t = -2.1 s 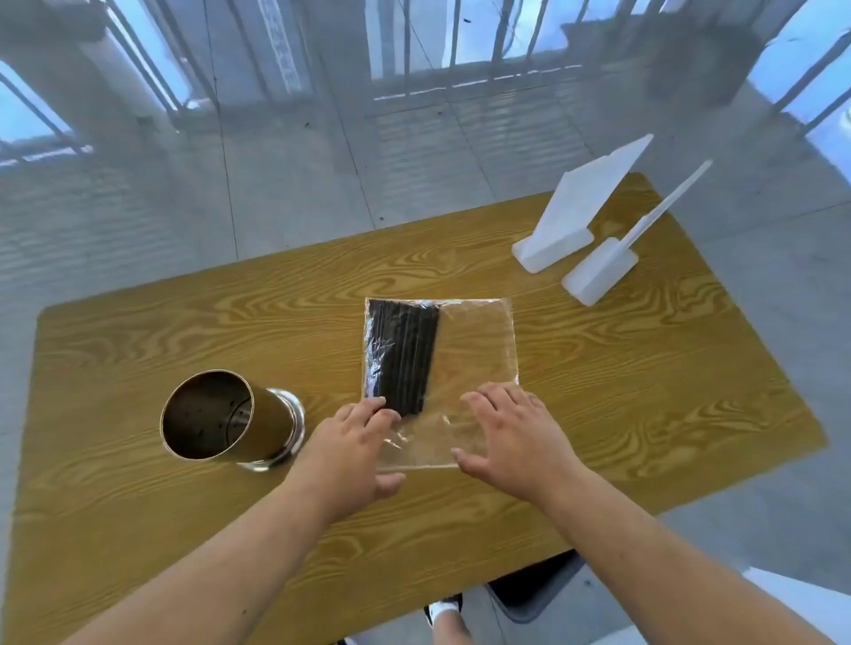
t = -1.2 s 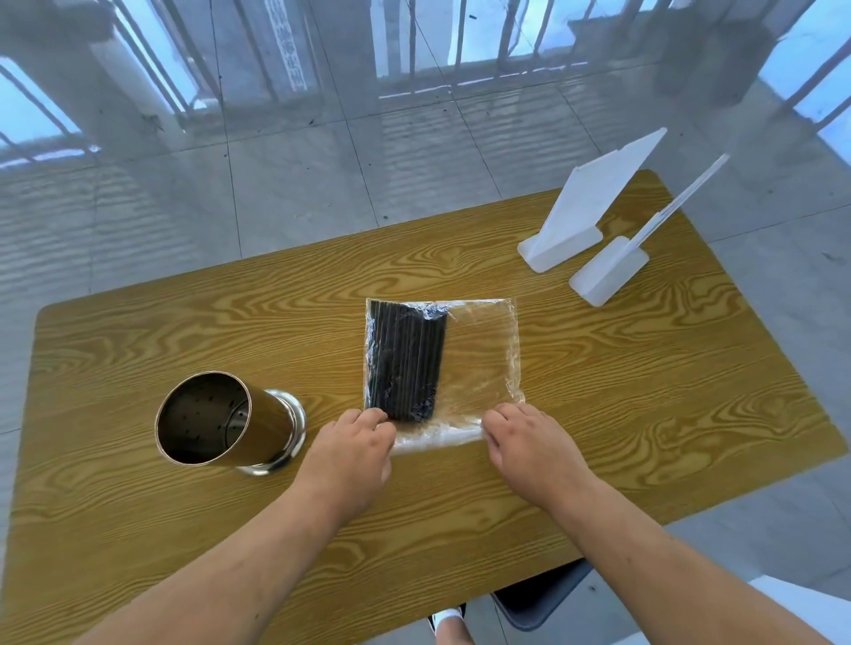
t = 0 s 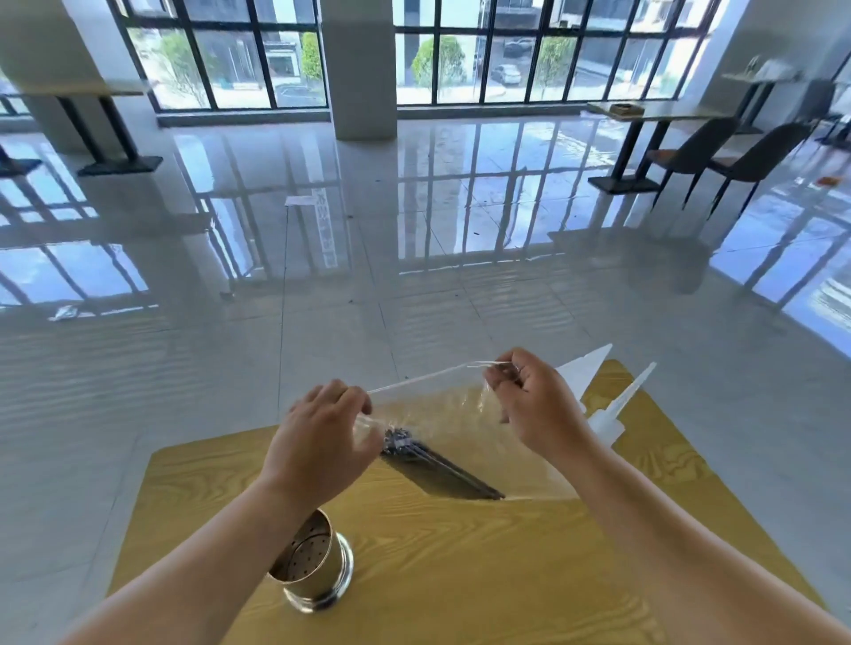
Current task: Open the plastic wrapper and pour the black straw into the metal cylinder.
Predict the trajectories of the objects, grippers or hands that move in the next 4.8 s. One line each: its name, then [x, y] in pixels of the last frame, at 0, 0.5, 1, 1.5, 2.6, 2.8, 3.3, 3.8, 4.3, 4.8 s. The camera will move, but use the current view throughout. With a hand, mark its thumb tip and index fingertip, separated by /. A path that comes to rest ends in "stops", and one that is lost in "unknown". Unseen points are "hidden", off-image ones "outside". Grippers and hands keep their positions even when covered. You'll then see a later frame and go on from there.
clear plastic wrapper: [459, 432] [431, 378] [417, 403] [410, 401] [379, 418] [340, 381] [355, 325] [380, 285] [370, 336] [370, 400]
bundle of black straws: [436, 468] [421, 431] [426, 466] [400, 481] [374, 501] [321, 483] [388, 425] [432, 345] [407, 399] [413, 458]
left hand: [381, 429]/[368, 415] [370, 407]/[318, 328] [338, 331]/[328, 336] [322, 300]/[309, 328] [329, 319]/[340, 332] [282, 270]/[303, 285] [236, 195]/[265, 213] [218, 315]/[230, 314] [219, 365]/[223, 361] [228, 470]/[238, 473]
right hand: [489, 368]/[493, 384] [436, 281]/[463, 318] [417, 299]/[450, 328] [432, 334]/[455, 326] [398, 316]/[430, 335] [442, 312]/[469, 303] [405, 412]/[398, 410] [457, 338]/[457, 319] [469, 320]/[467, 317] [454, 373]/[448, 374]

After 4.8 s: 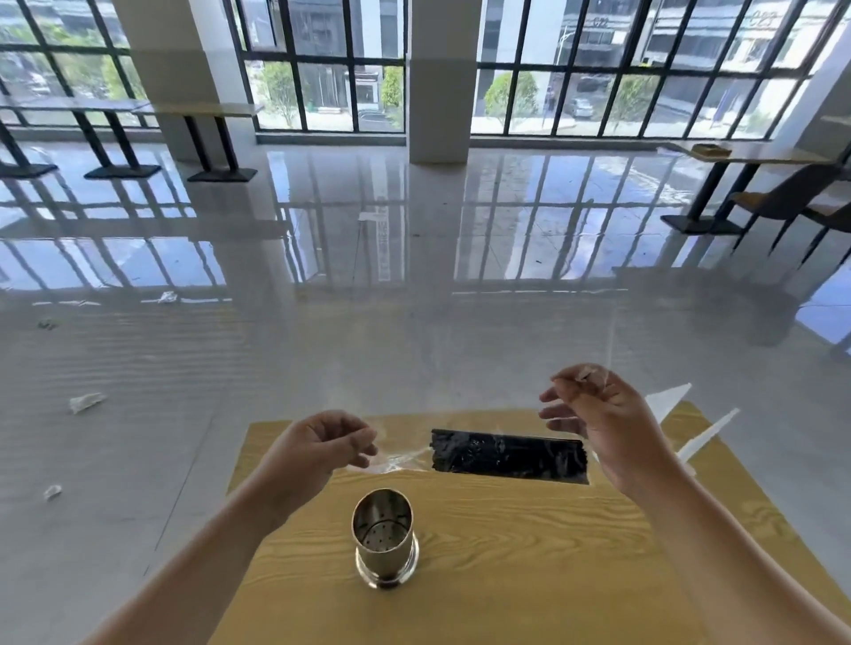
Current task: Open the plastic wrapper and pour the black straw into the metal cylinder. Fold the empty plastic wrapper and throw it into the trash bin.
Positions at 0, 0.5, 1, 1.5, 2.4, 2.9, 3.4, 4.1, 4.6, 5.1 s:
clear plastic wrapper: [479, 399] [469, 445] [468, 444] [449, 429] [416, 411] [426, 401] [493, 391] [478, 375] [421, 383] [444, 427]
bundle of black straws: [509, 456] [530, 509] [539, 503] [498, 491] [384, 515] stops
left hand: [369, 437]/[371, 441] [365, 461]/[363, 469] [363, 464]/[365, 469] [343, 466]/[347, 473] [323, 474]/[328, 478] [331, 467]/[333, 470] [378, 454]/[363, 448] [401, 396]/[398, 389] [342, 369]/[348, 365] [367, 348]/[380, 348]
right hand: [558, 385]/[554, 384] [563, 440]/[556, 439] [554, 436]/[546, 434] [512, 412]/[505, 415] [443, 383]/[440, 386] [461, 365]/[458, 368] [575, 359]/[570, 357] [565, 362]/[569, 360] [555, 394]/[544, 387] [516, 379]/[510, 376]

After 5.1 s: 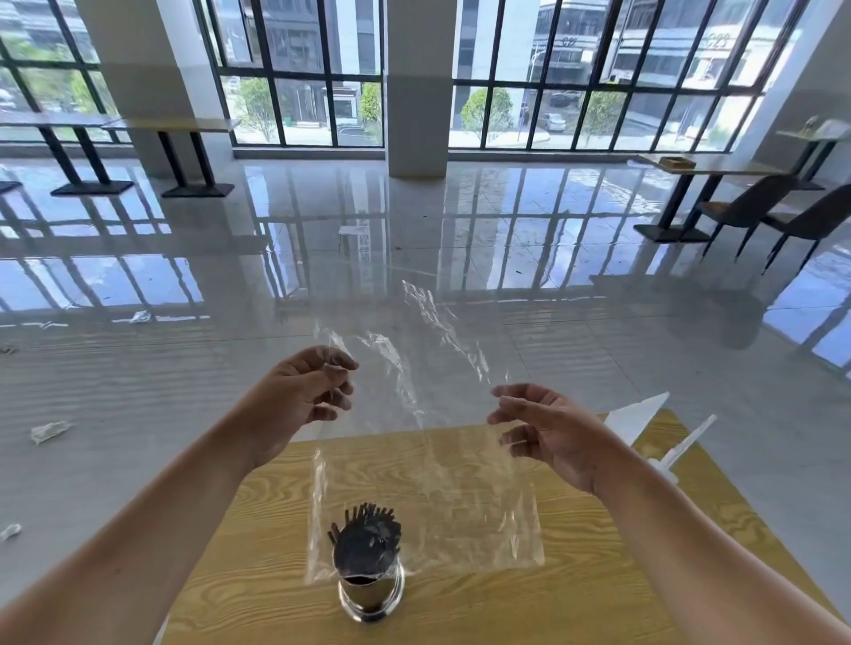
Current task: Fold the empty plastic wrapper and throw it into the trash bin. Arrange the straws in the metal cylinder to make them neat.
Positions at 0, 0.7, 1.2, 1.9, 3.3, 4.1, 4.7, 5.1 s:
clear plastic wrapper: [423, 452] [453, 472] [463, 478] [487, 471] [518, 574] [508, 586] stops
left hand: [342, 372]/[355, 373] [347, 386]/[365, 394] [355, 398]/[371, 390] [400, 418]/[411, 394] [458, 517]/[432, 492] [509, 601]/[484, 551] [488, 577]/[477, 518] [435, 539]/[429, 502]
right hand: [495, 400]/[490, 396] [527, 391]/[513, 396] [541, 410]/[539, 408] [557, 430]/[554, 390] [575, 531]/[579, 506] [531, 612]/[524, 567] [508, 575]/[504, 525] [433, 536]/[435, 491]

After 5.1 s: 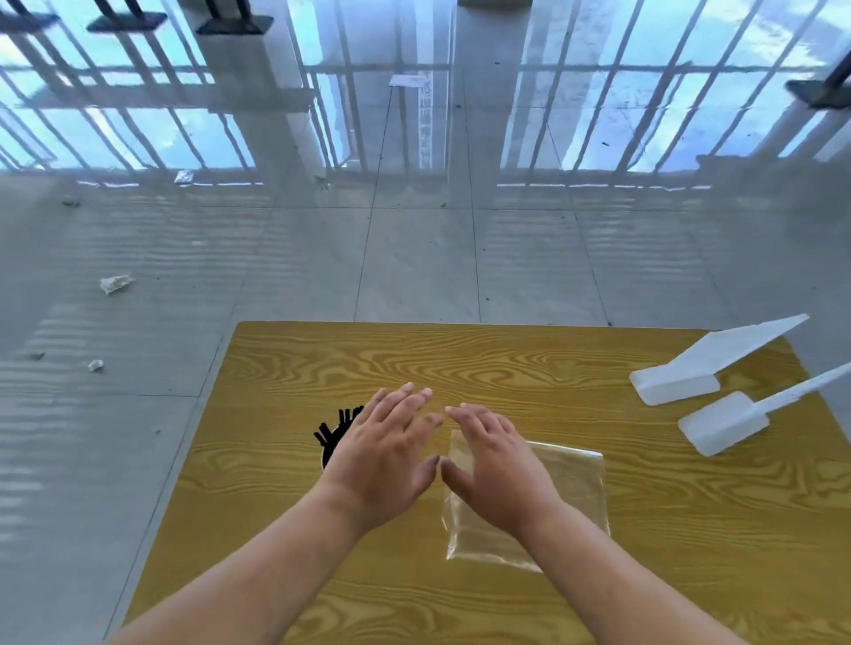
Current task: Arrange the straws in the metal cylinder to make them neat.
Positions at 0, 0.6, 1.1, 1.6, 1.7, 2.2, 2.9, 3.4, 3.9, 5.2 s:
bundle of black straws: [335, 432] [353, 447] [355, 448] [334, 401] [319, 349] [310, 288] [393, 358] [357, 401] [366, 399] [364, 449]
left hand: [439, 459]/[438, 416] [352, 442]/[348, 413] [345, 404]/[350, 400] [307, 321]/[308, 318] [284, 288]/[283, 282] [236, 269]/[234, 269] [325, 379]/[328, 375] [332, 415]/[327, 408] [334, 420]/[331, 416] [362, 419]/[367, 416]
right hand: [439, 454]/[450, 402] [373, 440]/[372, 434] [381, 430]/[384, 418] [393, 387]/[386, 389] [395, 378]/[387, 383] [419, 378]/[404, 369] [396, 326]/[374, 352] [343, 376]/[363, 409] [356, 369]/[373, 402] [389, 431]/[384, 432]

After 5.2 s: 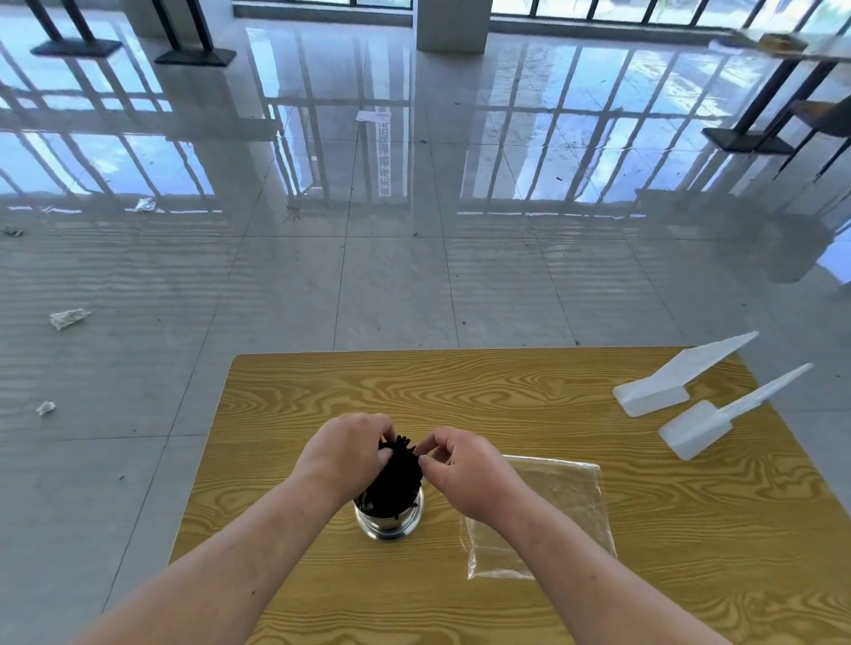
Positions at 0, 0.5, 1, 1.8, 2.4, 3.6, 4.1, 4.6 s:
bundle of black straws: [392, 476] [383, 469] [368, 462] [334, 412] [392, 359] [384, 479] [390, 473] [391, 475]
left hand: [388, 446]/[393, 443] [371, 424]/[371, 423] [358, 415]/[356, 414] [327, 369]/[323, 364] [334, 357]/[331, 354] [371, 451]/[357, 432] [383, 464]/[372, 443] [387, 467]/[378, 452]
right hand: [420, 455]/[415, 458] [416, 456]/[413, 467] [412, 448]/[411, 458] [417, 420]/[409, 427] [391, 351]/[381, 389] [395, 435]/[402, 426] [405, 477]/[413, 458] [418, 452]/[421, 460]

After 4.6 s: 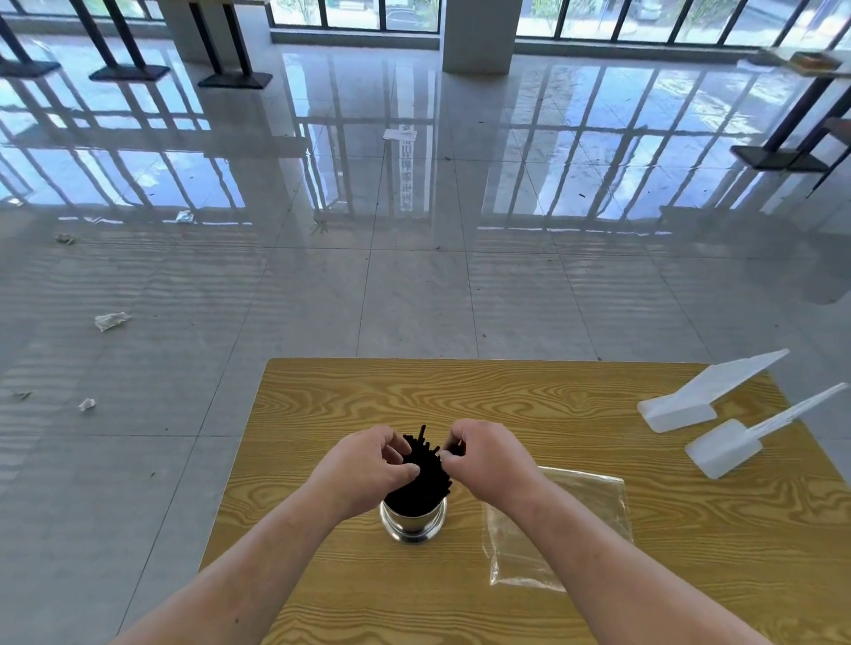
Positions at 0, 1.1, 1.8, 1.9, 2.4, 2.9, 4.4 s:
bundle of black straws: [420, 475] [440, 377] [398, 386] [398, 387] [414, 441] [421, 473] [423, 473]
left hand: [417, 467]/[409, 452] [411, 373]/[437, 415] [391, 354]/[388, 375] [388, 356]/[391, 373] [431, 402]/[419, 423] [427, 487]/[422, 451] [423, 481]/[415, 463]
right hand: [447, 453]/[449, 461] [459, 341]/[467, 358] [443, 411]/[447, 414] [443, 417]/[449, 419] [437, 449]/[440, 427] [446, 450]/[450, 435] [440, 450]/[445, 452]

